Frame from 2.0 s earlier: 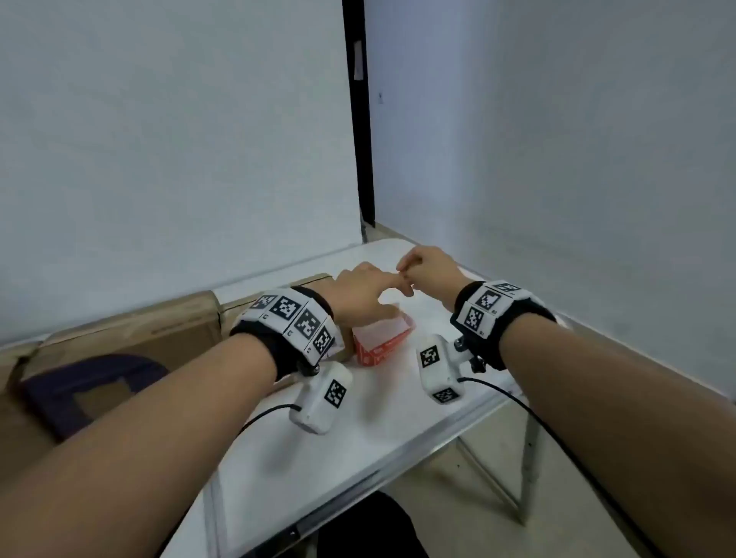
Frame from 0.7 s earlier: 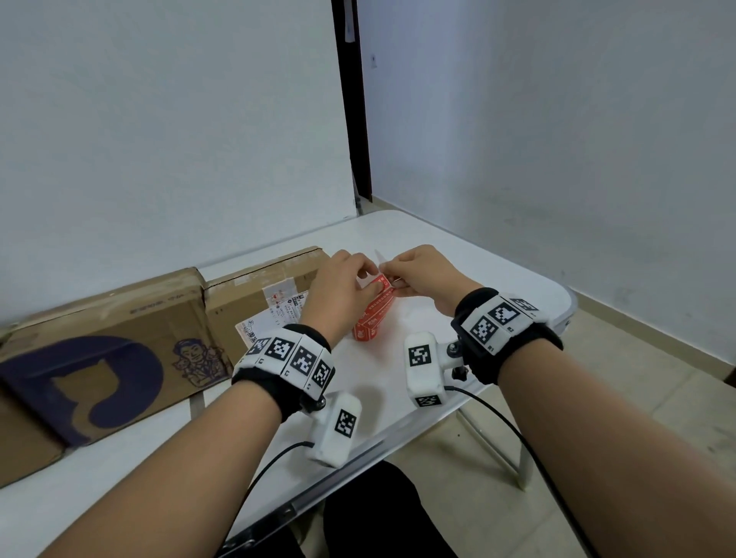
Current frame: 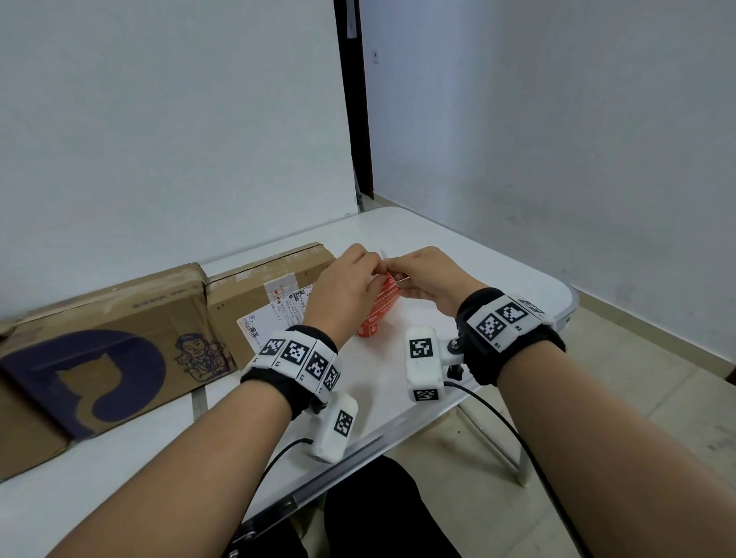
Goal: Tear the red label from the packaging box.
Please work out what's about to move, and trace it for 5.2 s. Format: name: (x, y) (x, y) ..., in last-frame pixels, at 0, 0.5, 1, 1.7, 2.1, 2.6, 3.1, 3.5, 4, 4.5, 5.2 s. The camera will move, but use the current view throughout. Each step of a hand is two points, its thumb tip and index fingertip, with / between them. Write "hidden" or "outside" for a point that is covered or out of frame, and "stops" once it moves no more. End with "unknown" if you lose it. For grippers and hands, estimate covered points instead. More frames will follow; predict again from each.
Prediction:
backing sheet of red labels: (379, 303) (380, 308) (376, 302) (370, 303) (316, 310) stops
red label: hidden hidden (360, 304) (328, 270) (286, 251) (260, 238) (263, 219) (257, 235) (268, 248) (265, 253) (268, 264)
left hand: (383, 276)/(381, 272) (389, 286)/(387, 282) (361, 288)/(358, 284) (314, 257)/(311, 258) (278, 228)/(276, 235) (241, 218)/(245, 220) (246, 261)/(257, 261) (252, 269)/(261, 269) (264, 272)/(256, 253) (271, 265)/(269, 268) (273, 273)/(274, 274)
right hand: (383, 260)/(381, 272) (392, 268)/(401, 278) (396, 249)/(403, 270) (387, 254)/(395, 255) (293, 228)/(293, 235) (266, 229)/(266, 235) (270, 212)/(269, 220) (263, 230)/(264, 237) (272, 242)/(274, 251) (274, 250)/(276, 254) (271, 260)/(276, 262)

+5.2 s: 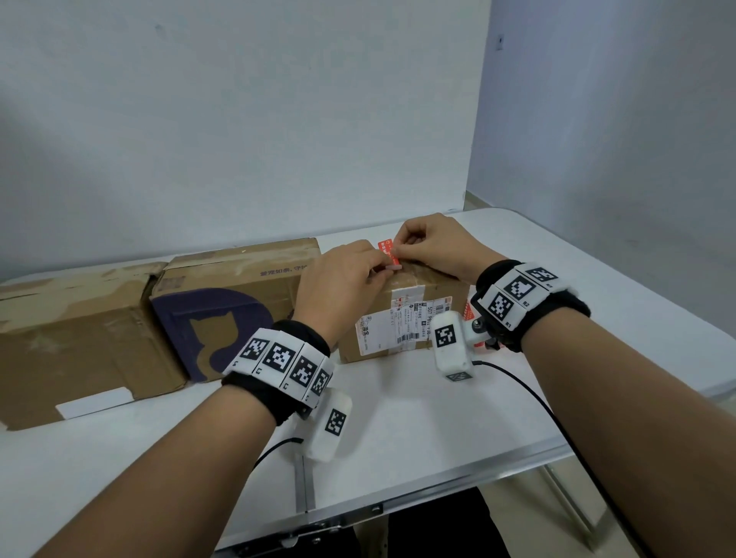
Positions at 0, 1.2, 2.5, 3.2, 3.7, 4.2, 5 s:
left hand: (397, 265)/(394, 265) (393, 269)/(393, 270) (377, 257)/(387, 255) (391, 292)/(381, 267) (387, 290)/(378, 266) (389, 292)/(379, 266) (389, 297)/(399, 283)
right hand: (391, 249)/(394, 251) (385, 250)/(394, 240) (400, 249)/(386, 247) (406, 253)/(387, 255) (413, 272)/(388, 269) (424, 273)/(395, 276) (428, 273)/(398, 279)

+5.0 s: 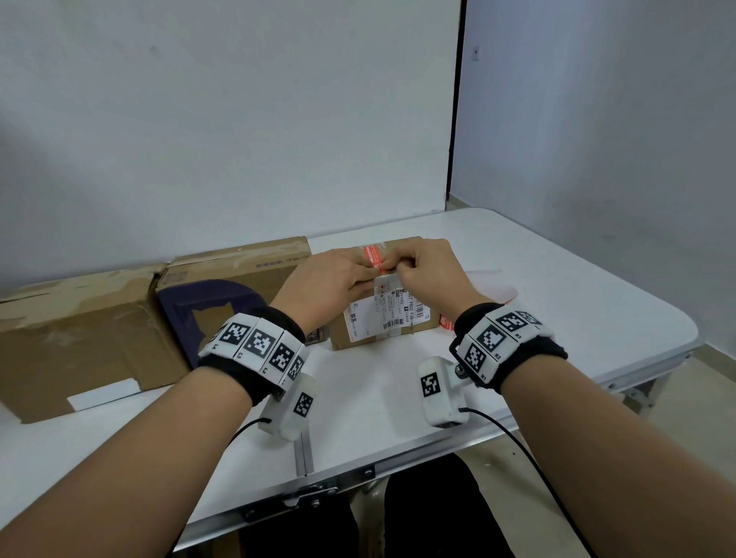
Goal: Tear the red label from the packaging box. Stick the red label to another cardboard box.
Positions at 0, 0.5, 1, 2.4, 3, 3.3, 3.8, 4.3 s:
left hand: (373, 285)/(383, 273) (372, 282)/(376, 276) (366, 230)/(379, 221) (497, 238)/(505, 225) (509, 263)/(508, 252) (511, 261)/(509, 254) (512, 270)/(514, 270) (502, 286)/(500, 280)
right hand: (408, 263)/(382, 269) (409, 264)/(384, 272) (445, 225)/(417, 231) (506, 259)/(520, 271) (515, 259)/(516, 262) (517, 260)/(517, 261) (516, 264)/(514, 267) (510, 250)/(514, 268)

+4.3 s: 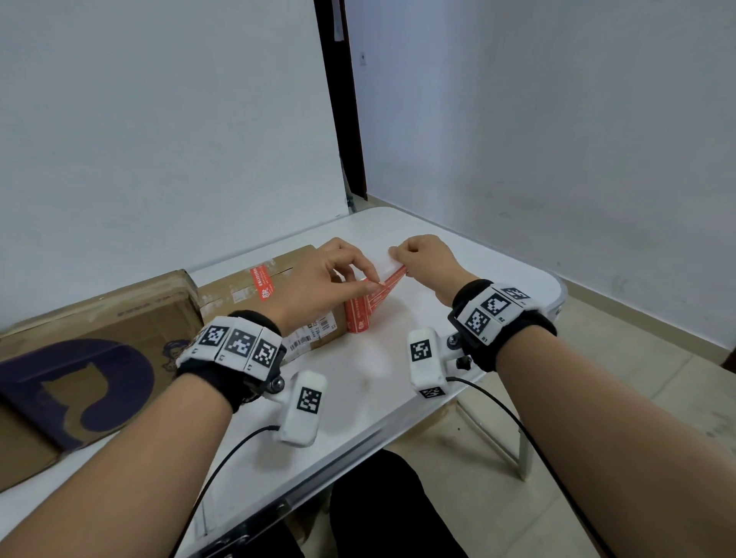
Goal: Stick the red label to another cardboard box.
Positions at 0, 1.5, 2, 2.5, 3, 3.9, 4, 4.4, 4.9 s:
red label: (360, 301) (97, 264) (58, 277) (93, 273) (93, 266) (79, 291) (79, 292) (87, 302) (88, 305)
left hand: (379, 286)/(376, 281) (89, 246)/(84, 246) (42, 260)/(46, 260) (41, 287)/(32, 251) (48, 322)/(83, 315) (71, 315)/(76, 308) (70, 313)/(78, 307) (78, 318)/(93, 306) (79, 322)/(96, 311)
right hand: (392, 247)/(398, 264) (115, 244)/(122, 250) (65, 257)/(72, 255) (95, 266)/(108, 275) (105, 258)/(104, 267) (96, 284)/(96, 294) (95, 285)/(95, 296) (104, 296)/(108, 301) (100, 300)/(107, 302)

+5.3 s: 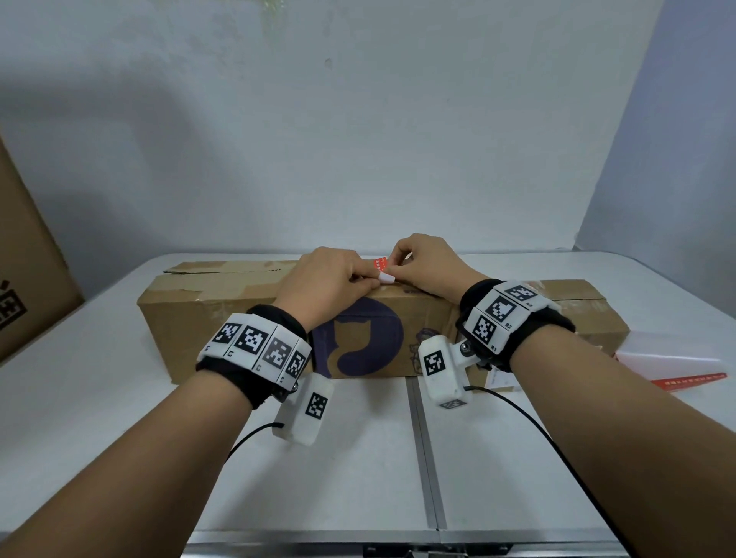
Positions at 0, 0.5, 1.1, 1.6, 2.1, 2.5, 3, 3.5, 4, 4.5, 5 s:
left hand: (378, 279)/(388, 274) (377, 281)/(388, 278) (364, 276)/(378, 275) (365, 267)/(383, 266) (359, 265)/(379, 269) (353, 276)/(371, 270) (372, 296)/(372, 271) (372, 298)/(370, 274) (376, 297)/(377, 267) (374, 296)/(387, 285) (371, 299)/(382, 290)
right hand: (385, 268)/(389, 270) (381, 267)/(398, 260) (402, 267)/(390, 268) (399, 270)/(387, 271) (409, 265)/(380, 264) (411, 264)/(386, 262) (409, 284)/(380, 280) (410, 289)/(383, 284) (426, 288)/(397, 289) (413, 294)/(397, 289) (411, 295)/(398, 291)

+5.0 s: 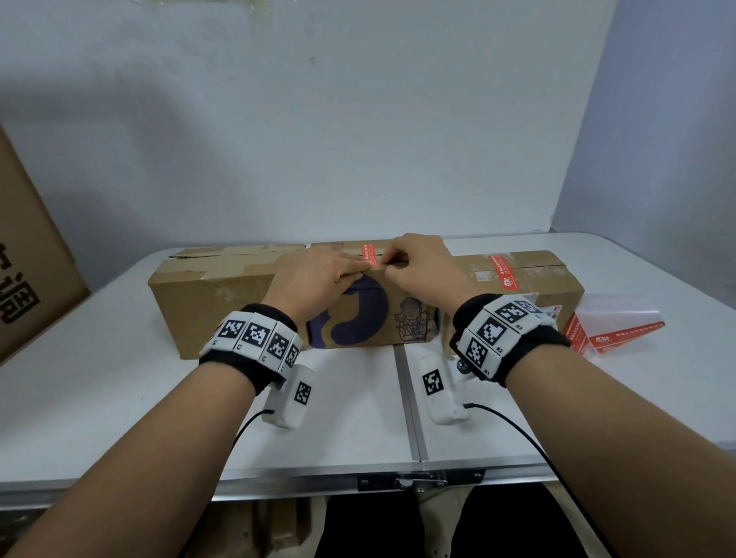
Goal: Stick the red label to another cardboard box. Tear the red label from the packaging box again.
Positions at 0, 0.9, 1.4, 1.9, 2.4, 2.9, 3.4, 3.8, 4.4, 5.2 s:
backing sheet of red labels: (614, 324) (614, 324) (614, 324) (621, 321) (617, 318) (624, 319) (625, 319) (625, 321) (603, 312) (591, 325)
red label: hidden hidden hidden hidden hidden hidden hidden (625, 309) (610, 323) (492, 225)
cardboard box with purple cat logo: (374, 296) (385, 284) stops
left hand: (358, 273)/(368, 265) (442, 210)/(465, 193) (628, 285)/(648, 263) (648, 293)/(637, 288) (646, 274)/(649, 267) (655, 289)/(648, 280) (653, 291)/(657, 290) (644, 307)/(648, 308) (610, 310)/(612, 305) (486, 210)/(489, 208)
right hand: (393, 267)/(382, 265) (519, 208)/(490, 210) (706, 262)/(665, 257) (651, 288)/(657, 306) (646, 282)/(649, 288) (657, 284)/(654, 288) (655, 292)/(652, 293) (653, 282)/(652, 299) (651, 266)/(651, 290) (509, 217)/(506, 219)

